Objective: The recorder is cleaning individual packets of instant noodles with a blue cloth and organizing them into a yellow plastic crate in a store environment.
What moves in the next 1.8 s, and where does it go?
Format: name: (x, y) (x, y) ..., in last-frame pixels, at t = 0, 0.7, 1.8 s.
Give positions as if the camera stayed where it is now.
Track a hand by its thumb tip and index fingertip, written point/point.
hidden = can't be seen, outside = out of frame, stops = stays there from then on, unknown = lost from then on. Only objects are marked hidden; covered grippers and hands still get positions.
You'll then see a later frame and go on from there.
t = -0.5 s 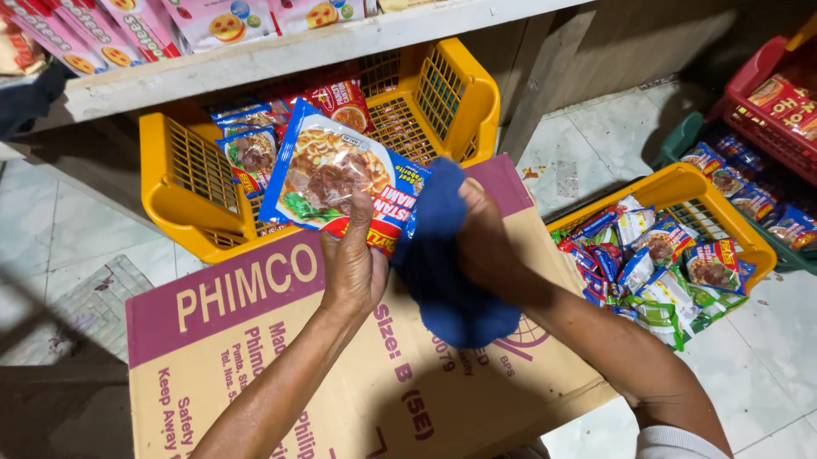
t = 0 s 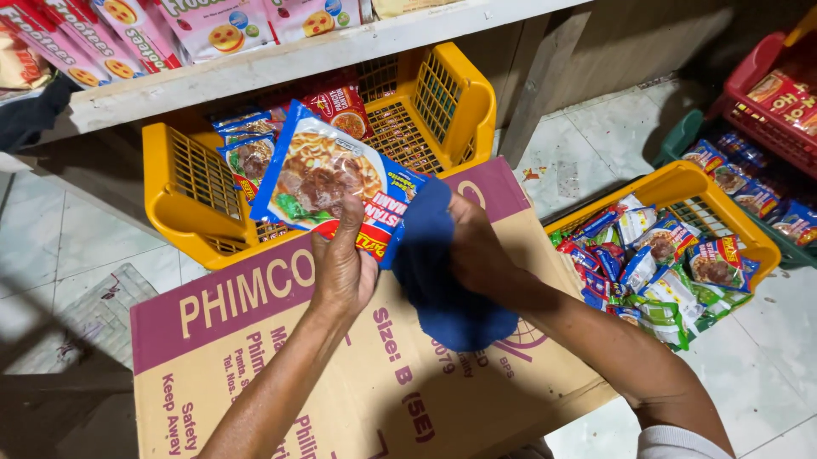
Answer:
blue instant mami noodle packet: (334, 182) (370, 207) (395, 186)
blue cleaning cloth: (443, 270) (463, 241) (415, 260)
left hand: (351, 203)/(348, 186) (327, 187)/(372, 169) (362, 212)/(393, 213)
right hand: (407, 216)/(423, 214) (429, 244)/(423, 220) (393, 253)/(366, 198)

